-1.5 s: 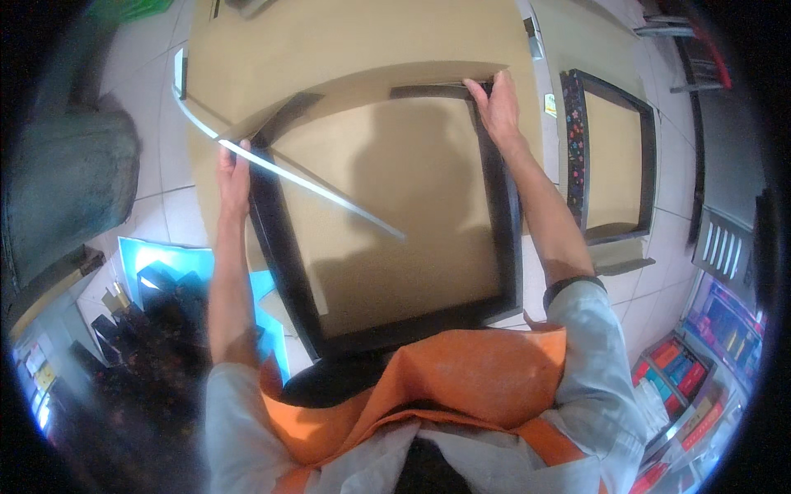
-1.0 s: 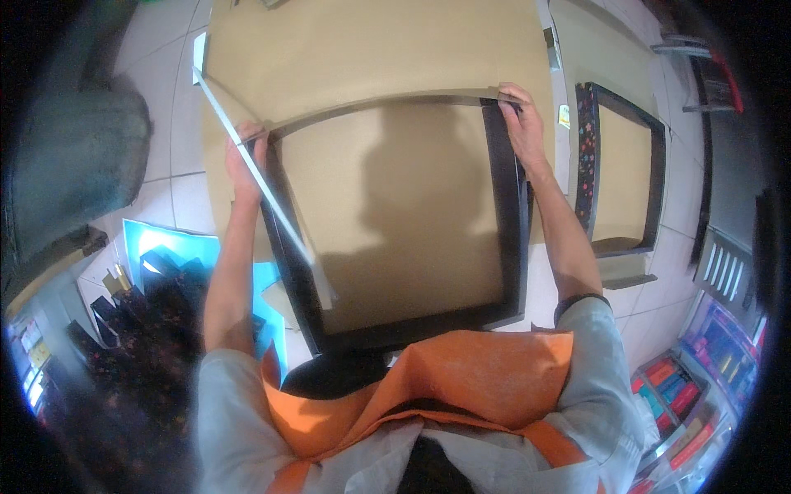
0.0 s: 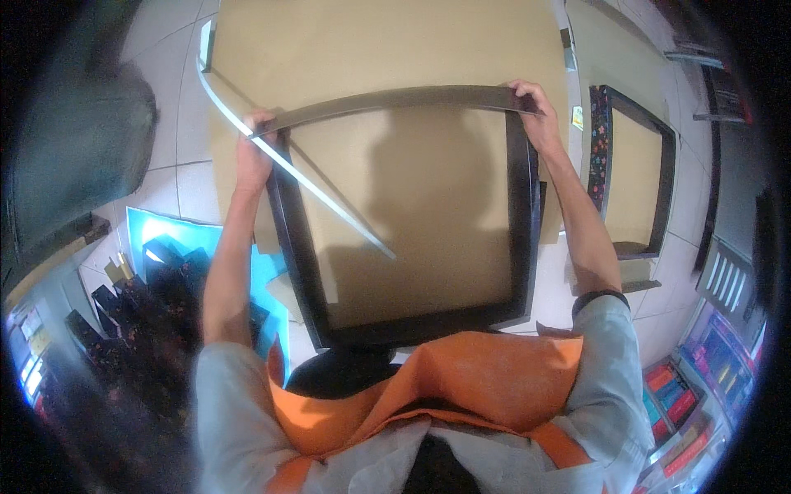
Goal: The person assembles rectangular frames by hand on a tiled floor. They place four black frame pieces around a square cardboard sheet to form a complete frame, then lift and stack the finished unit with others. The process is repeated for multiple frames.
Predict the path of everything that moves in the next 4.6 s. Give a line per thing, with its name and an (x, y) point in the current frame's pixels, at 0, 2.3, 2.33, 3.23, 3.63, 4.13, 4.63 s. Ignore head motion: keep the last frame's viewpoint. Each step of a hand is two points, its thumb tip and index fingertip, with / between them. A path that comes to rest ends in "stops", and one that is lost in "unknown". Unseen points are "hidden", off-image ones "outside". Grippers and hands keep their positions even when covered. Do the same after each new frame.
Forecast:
black-edged cardboard box tray: (405, 220) (405, 211) (398, 210) (631, 178) (641, 186) stops
long white plastic strap: (284, 165) (284, 165) (284, 165) (284, 165) (284, 165) (284, 165) (189, 121)
left hand: (271, 132)/(271, 118) (312, 281)/(293, 259) (310, 288)/(294, 269) (343, 211)/(344, 197) (249, 167)/(226, 156) (224, 19)/(204, 12) (194, 153)/(201, 160)
right hand: (514, 104)/(517, 93) (511, 288)/(521, 265) (508, 289)/(518, 267) (647, 276)/(648, 276) (555, 214)/(564, 196) (378, 98)/(377, 68) (389, 96)/(385, 70)

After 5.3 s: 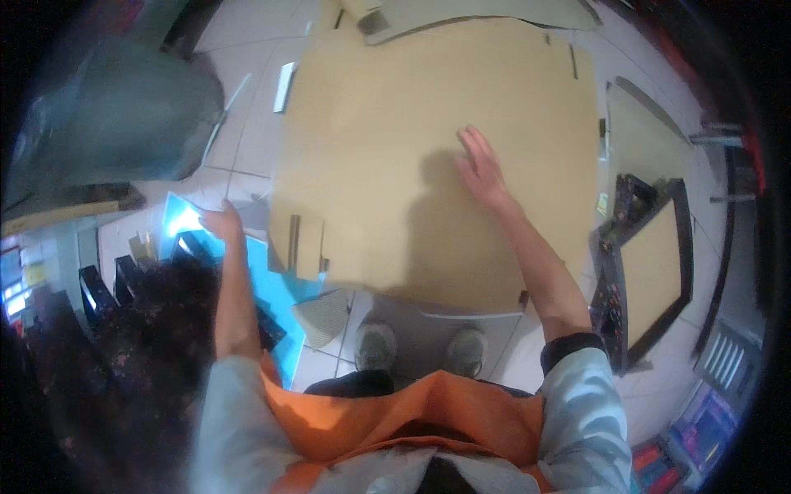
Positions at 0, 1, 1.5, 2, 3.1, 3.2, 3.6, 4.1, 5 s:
black-edged cardboard box tray: (435, 161) (435, 161) (435, 161) (435, 161) (430, 154) (442, 164) (437, 187) (442, 195) (442, 221)
large brown wrapping paper sheet: (463, 12) (463, 12) outside outside (602, 48) (602, 48) (602, 48) (602, 48) hidden
left hand: (232, 201)/(220, 205) (360, 141)/(341, 119) (364, 143)/(351, 121) (371, 148)/(358, 128) (283, 183)/(273, 186) (273, 198)/(267, 197) (285, 222)/(289, 216) (322, 224)/(306, 203) (319, 290)/(344, 271)
right hand: (464, 167)/(467, 141) (504, 115)/(499, 115) (478, 23)/(474, 26) outside/(487, 1) (579, 235)/(582, 234) (583, 247)/(586, 247) (581, 267)/(582, 251) (564, 256)/(568, 245) (549, 268)/(565, 244)

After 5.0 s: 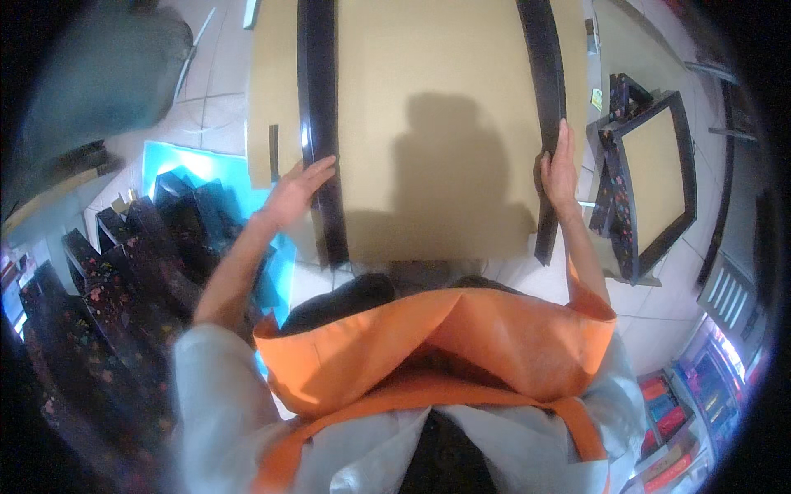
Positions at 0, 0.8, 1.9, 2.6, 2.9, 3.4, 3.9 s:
black-edged cardboard box tray: (433, 117) (436, 102) (432, 88) (432, 82) (419, 78) (401, 79) (407, 69)
left hand: (306, 191)/(331, 167) (331, 191)/(337, 177) (432, 151)/(476, 155) (435, 153)/(480, 161) (434, 155)/(469, 157) (398, 118)/(403, 108) (390, 179)/(378, 163)
right hand: (551, 154)/(565, 126) (554, 201)/(544, 185) (508, 162)/(508, 157) (517, 215)/(517, 200) (506, 177)/(494, 154) (500, 151)/(491, 124) (520, 143)/(522, 124)

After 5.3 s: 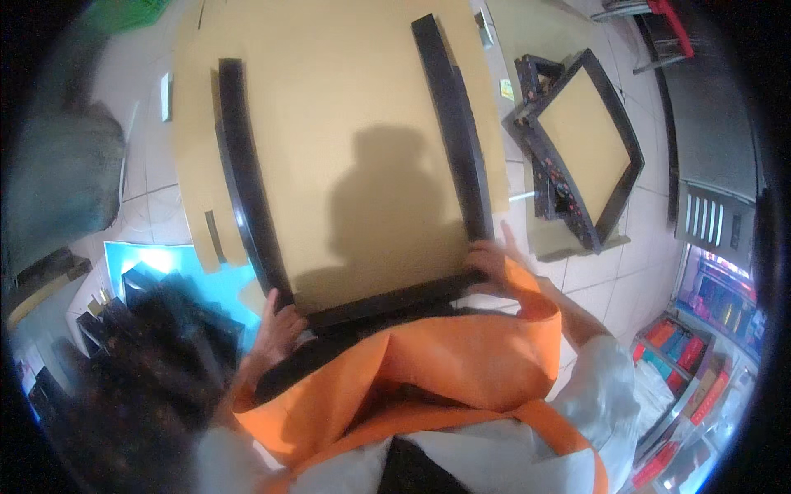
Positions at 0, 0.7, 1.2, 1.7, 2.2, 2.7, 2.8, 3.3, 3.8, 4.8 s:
black-edged cardboard box tray: (356, 173) (352, 184) (356, 190) (358, 193) (356, 196) (357, 194) (358, 195) (352, 196) (357, 195) (357, 204)
left hand: (295, 325)/(288, 306) (237, 141)/(231, 127) (234, 118)/(235, 124) (244, 123)/(238, 130) (241, 119)/(227, 125) (235, 124)/(224, 125) (235, 126)/(225, 126) (232, 127)/(224, 123) (233, 125)/(225, 119) (264, 129)/(261, 106)
right hand: (476, 273)/(469, 247) (419, 71)/(419, 64) (421, 76)/(417, 55) (421, 67)/(417, 66) (417, 71)/(427, 57) (422, 68)/(445, 62) (426, 68)/(445, 64) (421, 73)/(445, 63) (421, 71)/(447, 65) (438, 91)/(425, 69)

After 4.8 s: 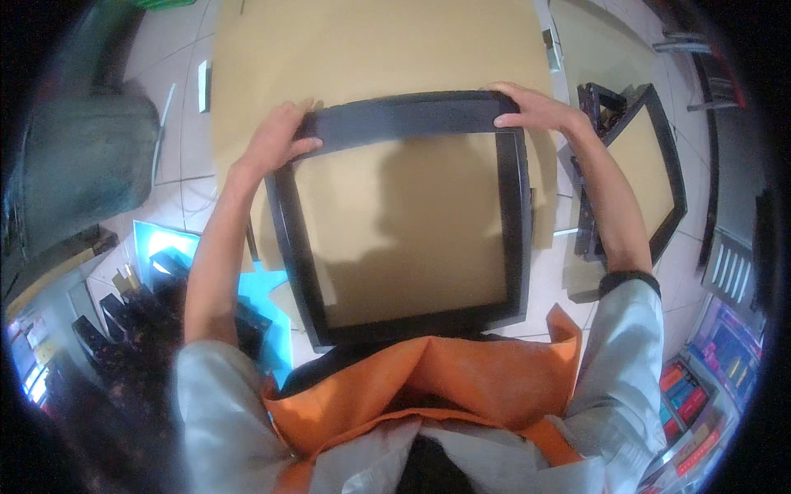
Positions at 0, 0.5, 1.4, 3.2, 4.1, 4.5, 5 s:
black-edged cardboard box tray: (403, 222) (404, 218) (399, 216) (653, 203) stops
black-edged cardboard box tray: (377, 62) (377, 62) (377, 62) (377, 62) (357, 121) (390, 126) (393, 135)
left hand: (314, 137)/(312, 111) (348, 118)/(345, 101) (279, 161)/(253, 134) (250, 169)/(233, 169) (220, 177)/(214, 174) (224, 187)/(220, 184) (227, 194)/(220, 190)
right hand: (503, 120)/(491, 91) (480, 100)/(477, 89) (498, 121)/(506, 87) (546, 136)/(563, 127) (553, 118)/(550, 119) (566, 119)/(562, 121) (545, 133)/(549, 133)

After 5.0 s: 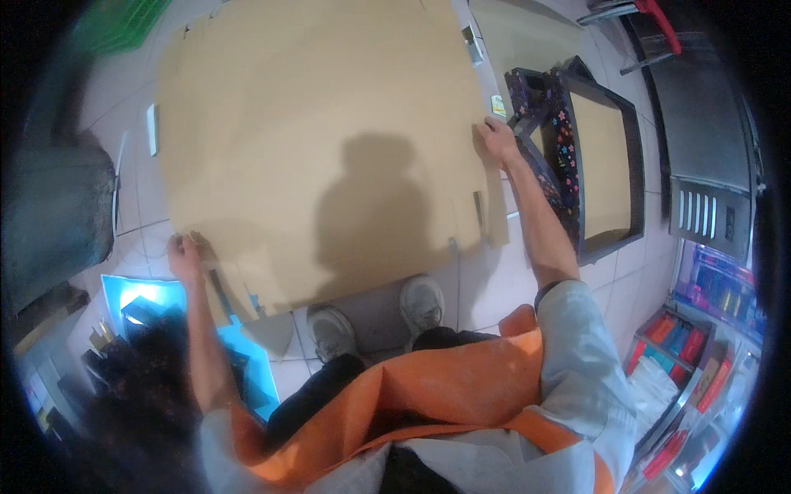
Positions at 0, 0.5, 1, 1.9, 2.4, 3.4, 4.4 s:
black-edged cardboard box tray: (328, 151) (336, 181) (327, 170) (341, 206) (345, 220) (342, 196) (341, 194)
left hand: (183, 237)/(177, 234) (178, 255)/(177, 251) (238, 261)/(213, 243) (253, 270)/(242, 244) (254, 319)/(265, 285) (303, 285)/(305, 276) (360, 258)/(399, 246)
right hand: (476, 123)/(481, 123) (501, 136)/(498, 130) (468, 170)/(475, 145) (461, 178)/(468, 147) (499, 231)/(476, 216) (452, 217)/(443, 211) (452, 235)/(455, 228)

